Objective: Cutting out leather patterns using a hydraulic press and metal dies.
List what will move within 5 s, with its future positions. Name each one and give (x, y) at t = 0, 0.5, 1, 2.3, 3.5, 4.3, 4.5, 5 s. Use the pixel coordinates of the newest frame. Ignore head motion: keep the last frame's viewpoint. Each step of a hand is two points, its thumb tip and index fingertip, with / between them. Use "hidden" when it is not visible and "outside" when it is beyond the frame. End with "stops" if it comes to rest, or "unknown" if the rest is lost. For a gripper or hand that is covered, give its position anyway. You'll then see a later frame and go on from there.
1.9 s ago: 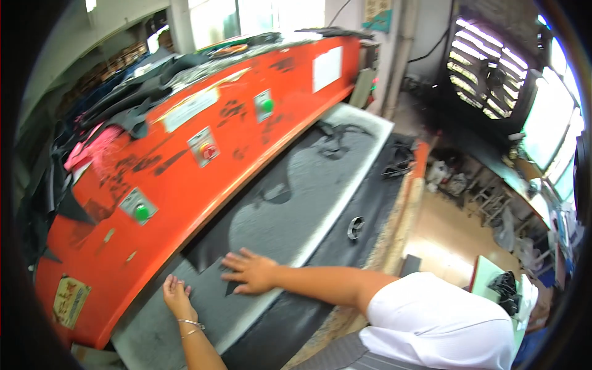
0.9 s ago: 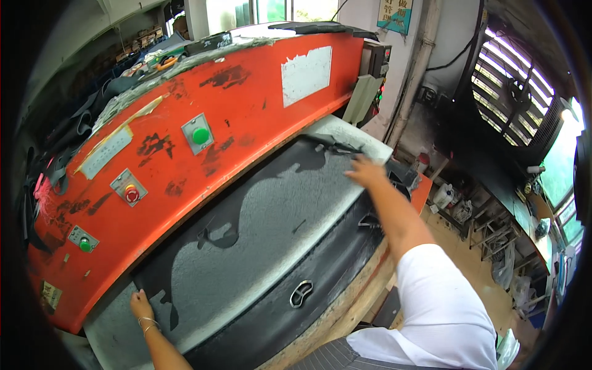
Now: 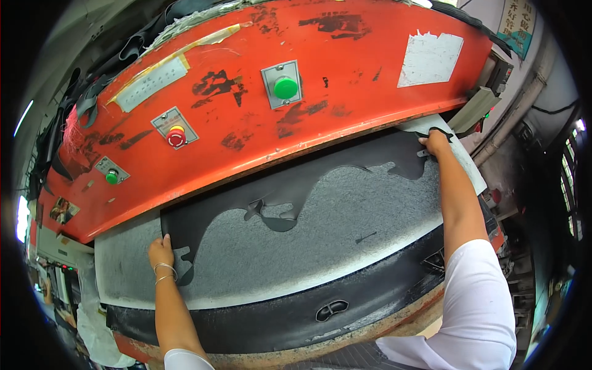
large curved metal cutting die: (437, 262) (437, 262) (456, 244) (189, 278) (205, 258) (204, 249) (204, 247) (203, 241)
black leather sheet: (282, 185) (294, 202) (311, 198) (273, 246) stops
sliding press table with grey-white cutting board: (287, 259) (287, 259) (287, 259) (287, 259) (287, 259) (287, 259) (234, 242) (239, 256)
left hand: (167, 235)/(164, 247) (177, 279)/(176, 293) (218, 248)/(207, 243) (181, 306)/(176, 297) (174, 260)/(162, 240) (153, 262)/(153, 272) (208, 318)/(208, 321) (228, 345)/(228, 344)
right hand: (419, 141)/(430, 139) (443, 165)/(452, 167) (460, 261)/(464, 241) (211, 305)/(211, 283) (236, 279)/(228, 246) (308, 194)/(331, 159) (265, 332)/(252, 311) (274, 349)/(267, 336)

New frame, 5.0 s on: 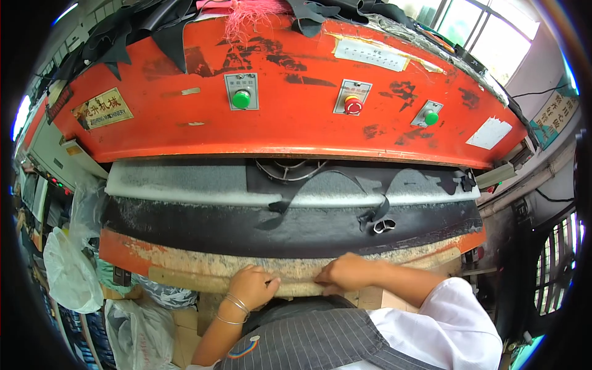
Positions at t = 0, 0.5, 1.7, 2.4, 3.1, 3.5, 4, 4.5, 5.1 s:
large curved metal cutting die: (290, 168) (290, 200) (326, 183) (319, 183) hidden hidden (319, 197) (311, 184) (373, 217)
sliding press table with grey-white cutting board: (305, 196) (320, 224) (320, 224) (320, 224) (320, 224) (321, 222) (323, 227) (331, 225) (331, 225)
left hand: (277, 280)/(271, 282) (280, 247)/(276, 223) (267, 195)/(265, 189) (259, 196)/(256, 192) (220, 190)/(213, 206) (320, 313)/(315, 311) (311, 313)/(303, 311) (278, 172)/(275, 167) (339, 261)/(323, 237)
right hand: (327, 286)/(320, 273) (273, 207)/(275, 202) (363, 213)/(369, 185) (358, 212)/(361, 189) (457, 168)/(485, 159) (336, 324)/(332, 306) (341, 328)/(331, 312) (305, 308)/(293, 293) (354, 228)/(349, 209)

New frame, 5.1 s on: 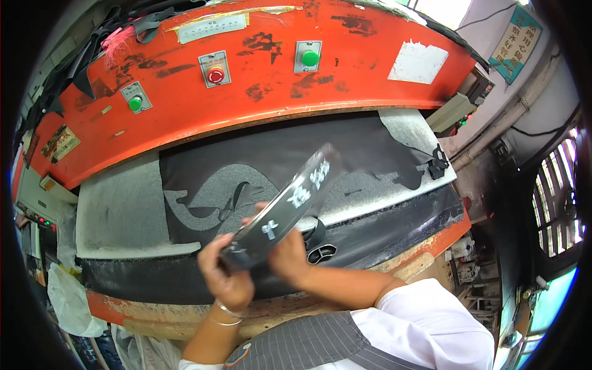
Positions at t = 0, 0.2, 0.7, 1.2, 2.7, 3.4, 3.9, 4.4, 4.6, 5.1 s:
large curved metal cutting die: (282, 208) (293, 155) (306, 176) (310, 175) hidden (328, 180) (331, 185) (367, 222) (364, 256) (376, 224)
sliding press table with grey-white cutting board: (259, 222) (259, 222) (259, 222) (259, 222) (274, 197) (309, 232) (297, 218) stops
bunch of cut black leather pieces: hidden hidden hidden hidden hidden hidden hidden (334, 253) (322, 271) (206, 294)
left hand: (248, 259)/(221, 236) (297, 229)/(269, 197) (288, 204)/(275, 188) (286, 203)/(275, 187) (301, 276)/(295, 280) (340, 285)/(337, 285) (299, 219)/(308, 211) (334, 247)/(340, 246) (310, 273)/(309, 282) (170, 291)/(163, 291)
right hand: (264, 223)/(261, 203) (307, 154)/(307, 154) (305, 161)/(302, 154) (337, 192)/(337, 162) (334, 286)/(332, 262) (332, 210)/(321, 180) (326, 219)/(327, 203) (385, 271)/(382, 251) (383, 291)/(384, 275) (374, 247)/(369, 230)

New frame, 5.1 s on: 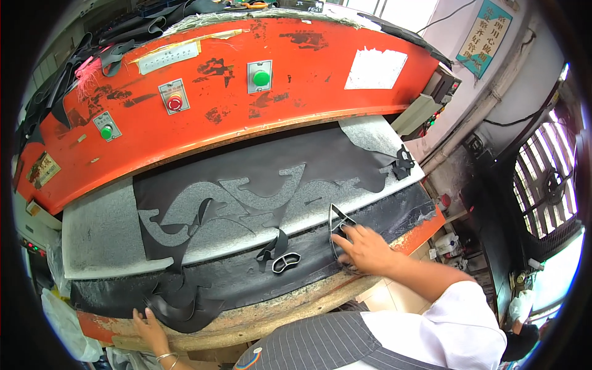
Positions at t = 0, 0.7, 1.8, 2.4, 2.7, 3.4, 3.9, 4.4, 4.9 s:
large curved metal cutting die: (341, 233) (310, 163) (305, 155) (299, 168) (306, 165) (321, 157) (332, 151) (305, 168) (335, 181)
sliding press table with grey-white cutting board: (254, 231) (254, 231) (254, 231) (254, 231) (254, 231) (292, 211) (323, 182) (364, 193) (364, 193)
left hand: (148, 309)/(142, 309) (235, 218)/(229, 208) (253, 189)/(249, 187) (254, 193)/(251, 189) (190, 202)/(173, 191) (295, 301)/(292, 300) (303, 290)/(293, 295) (265, 171)/(256, 167) (273, 215)/(261, 198)
right hand: (341, 256)/(334, 240) (329, 154)/(331, 152) (344, 179)/(334, 152) (341, 182)/(334, 156) (335, 171)/(340, 146) (338, 301)/(332, 282) (344, 280)/(339, 274) (399, 178)/(399, 163) (388, 242)/(369, 222)

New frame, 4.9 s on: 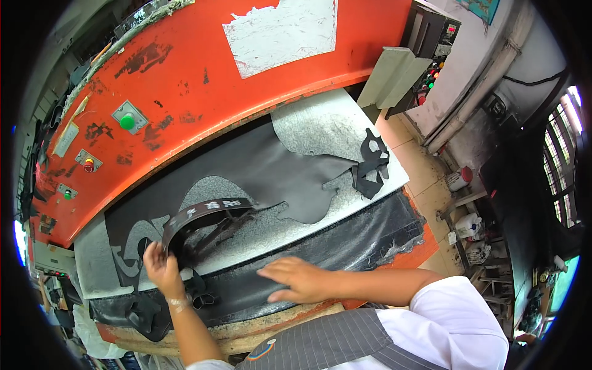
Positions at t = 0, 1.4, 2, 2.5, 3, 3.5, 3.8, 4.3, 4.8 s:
large curved metal cutting die: (205, 227) (272, 179) (277, 174) (278, 169) (265, 175) (245, 187) stops
sliding press table with grey-white cutting board: (248, 240) (248, 240) (248, 240) (248, 240) (248, 240) (248, 240) (248, 240) (181, 217) (203, 246)
left hand: (167, 256)/(153, 243) (264, 215)/(257, 201) (265, 203)/(255, 190) (266, 196)/(258, 187) (262, 203)/(249, 185) (98, 232)/(89, 236) (72, 240)/(65, 238) (210, 290)/(208, 286) (237, 317)/(234, 318)
right hand: (273, 301)/(260, 270) (292, 164)/(291, 155) (326, 177)/(324, 155) (326, 172)/(327, 152) (322, 176)/(321, 152) (185, 196)/(186, 165) (109, 187)/(110, 174) (250, 293)/(239, 274) (269, 268)/(265, 241)

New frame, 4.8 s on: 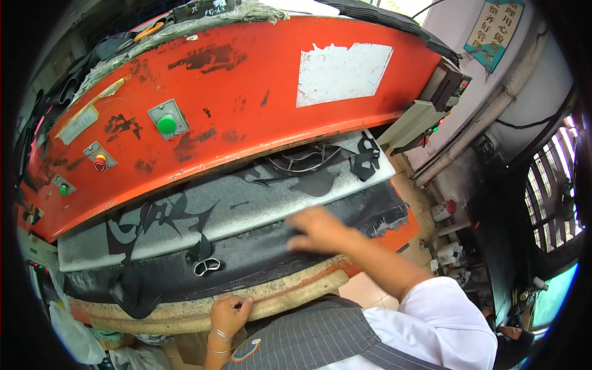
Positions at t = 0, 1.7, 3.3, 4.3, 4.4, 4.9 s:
large curved metal cutting die: (303, 159) (275, 296) (267, 273) stops
small kidney-shaped metal die: (207, 266) (207, 266) (316, 191) (272, 180) (272, 180) hidden
sliding press table with grey-white cutting board: (236, 215) (228, 217) (228, 217) (228, 217) (228, 217) (191, 233)
bunch of cut black leather pieces: (136, 296) (118, 313) (140, 291) (115, 290) stops
left hand: (250, 300)/(245, 302) (139, 312)/(144, 311) (149, 307)/(133, 292) (81, 230)/(85, 228) (67, 218)/(72, 218) (160, 298)/(159, 299)
right hand: (292, 246)/(290, 221) (297, 342)/(304, 325) (311, 196)/(326, 171) (190, 192)/(203, 156) (162, 179)/(180, 149) (202, 309)/(202, 285)

